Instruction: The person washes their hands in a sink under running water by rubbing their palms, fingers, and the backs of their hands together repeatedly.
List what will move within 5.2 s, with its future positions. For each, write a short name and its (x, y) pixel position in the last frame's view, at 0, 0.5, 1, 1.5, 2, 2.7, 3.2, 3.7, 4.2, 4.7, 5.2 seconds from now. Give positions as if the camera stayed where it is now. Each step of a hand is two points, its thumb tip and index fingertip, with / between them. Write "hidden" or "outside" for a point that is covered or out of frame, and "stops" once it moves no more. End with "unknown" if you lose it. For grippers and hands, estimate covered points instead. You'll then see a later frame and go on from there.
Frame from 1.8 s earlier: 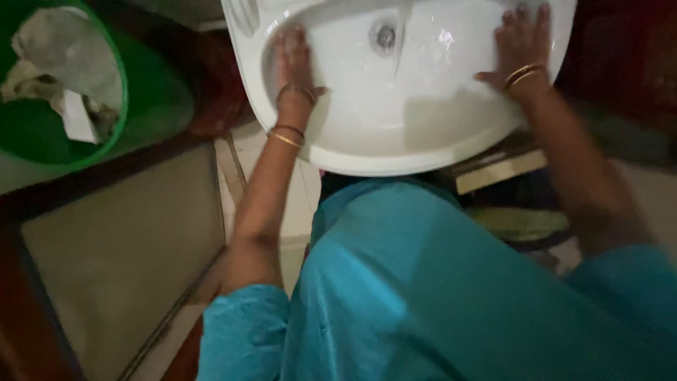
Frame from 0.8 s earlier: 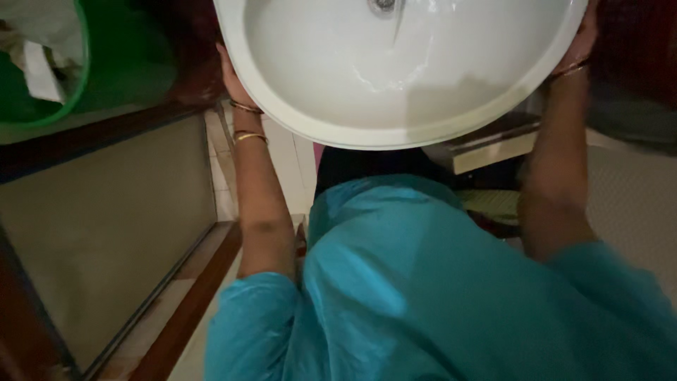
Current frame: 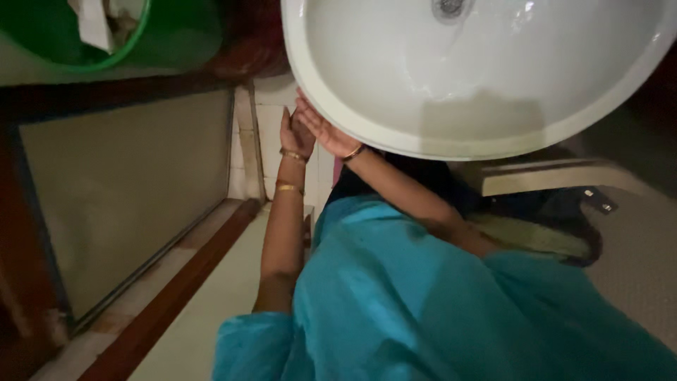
left hand: (284, 103)/(307, 92) (336, 48)/(349, 42) (480, 0)/(493, 0) (371, 71)/(372, 46) (362, 55)/(356, 17) (363, 41)/(359, 4) (370, 45)/(361, 7) (371, 42)/outside (366, 49)/outside stops
right hand: (341, 92)/(318, 83) (464, 2)/outside (492, 10)/(486, 1) (457, 109)/(483, 79) (367, 33)/outside (343, 68)/(345, 27) (481, 19)/outside (405, 111)/(413, 81) (336, 47)/(347, 9) (484, 34)/outside (443, 11)/outside

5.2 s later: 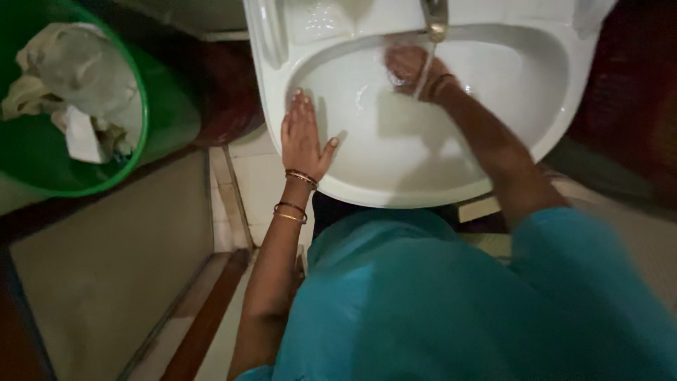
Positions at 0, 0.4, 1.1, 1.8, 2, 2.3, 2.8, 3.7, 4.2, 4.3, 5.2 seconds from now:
right hand: (391, 84)/(383, 61) (426, 154)/(442, 124) (371, 174)/(352, 152) (303, 96)/(324, 67) (331, 106)/(330, 71) (436, 87)/(440, 53) (347, 168)/(352, 140) (438, 134)/(472, 106) (305, 95)/(313, 64) (348, 51)/(358, 21) (401, 90)/(400, 102)

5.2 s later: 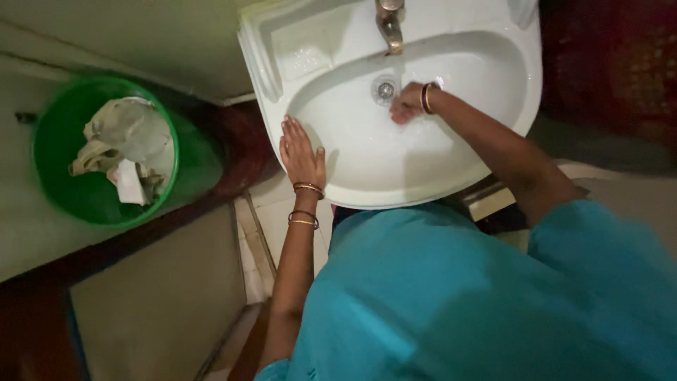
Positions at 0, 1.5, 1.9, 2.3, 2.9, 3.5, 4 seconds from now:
right hand: (387, 102)/(388, 113) (395, 147)/(389, 153) (358, 155)/(359, 171) (332, 159)/(339, 170) (391, 165)/(414, 174) (421, 139)/(436, 145) (357, 134)/(373, 140)

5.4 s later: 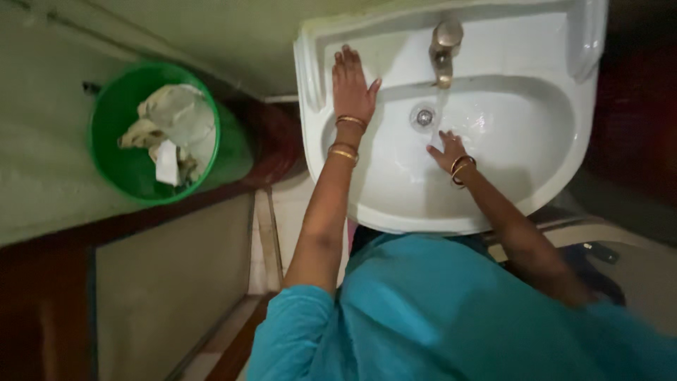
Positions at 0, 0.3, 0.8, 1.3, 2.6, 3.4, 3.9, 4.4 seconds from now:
left hand: (380, 78)/(352, 48) (429, 79)/(426, 43) (421, 109)/(426, 119) (420, 116)/(438, 119) (436, 135)/(429, 129) (422, 116)/(429, 118) (432, 105)/(435, 106) (379, 52)/(337, 33)
right hand: (423, 146)/(439, 126) (419, 138)/(414, 133) (397, 125)/(406, 135) (394, 100)/(389, 107) (421, 121)/(412, 126) (419, 111)/(418, 118) (455, 114)/(459, 115) (493, 39)/(543, 1)

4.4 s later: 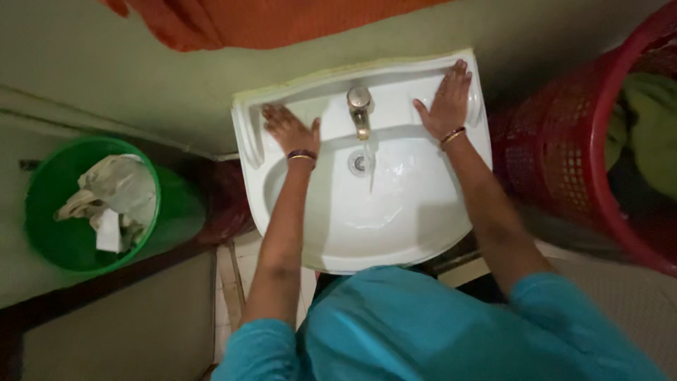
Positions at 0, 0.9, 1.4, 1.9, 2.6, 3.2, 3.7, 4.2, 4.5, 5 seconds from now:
left hand: (318, 117)/(278, 103) (332, 91)/(342, 89) (346, 149)/(346, 131) (336, 107)/(346, 98) (362, 178)/(359, 180) (314, 158)/(313, 158) (246, 113)/(232, 121) (269, 162)/(266, 169) (342, 196)/(335, 190) (376, 159)/(378, 162)
right hand: (415, 99)/(449, 68) (370, 84)/(361, 86) (387, 150)/(373, 144) (378, 102)/(373, 90) (380, 193)/(376, 187) (409, 161)/(410, 149) (448, 75)/(471, 71) (423, 161)/(426, 153) (362, 201)/(369, 193) (385, 183)/(388, 182)

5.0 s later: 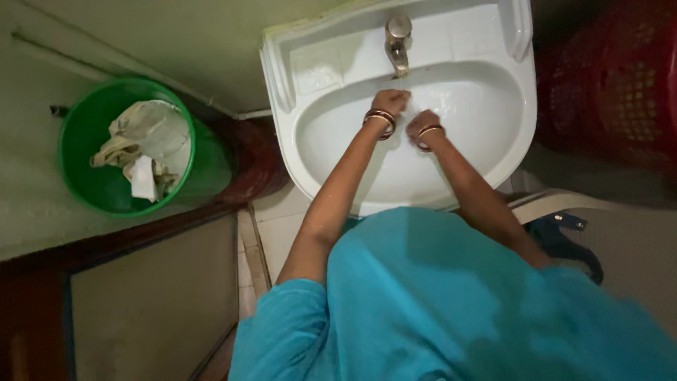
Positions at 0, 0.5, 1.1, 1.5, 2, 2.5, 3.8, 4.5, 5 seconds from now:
left hand: (408, 95)/(408, 100) (376, 107)/(373, 106) (359, 54)/(358, 36) (333, 78)/(301, 58) (332, 74)/(303, 52) (326, 56)/(296, 44) (342, 67)/(329, 42) (381, 141)/(380, 144) (412, 97)/(409, 104)
right hand: (415, 123)/(418, 123) (404, 104)/(415, 104) (407, 31)/(401, 25) (449, 38)/(471, 17) (451, 36)/(480, 11) (449, 38)/(468, 16) (424, 45)/(420, 33) (392, 127)/(399, 118) (421, 142)/(424, 139)

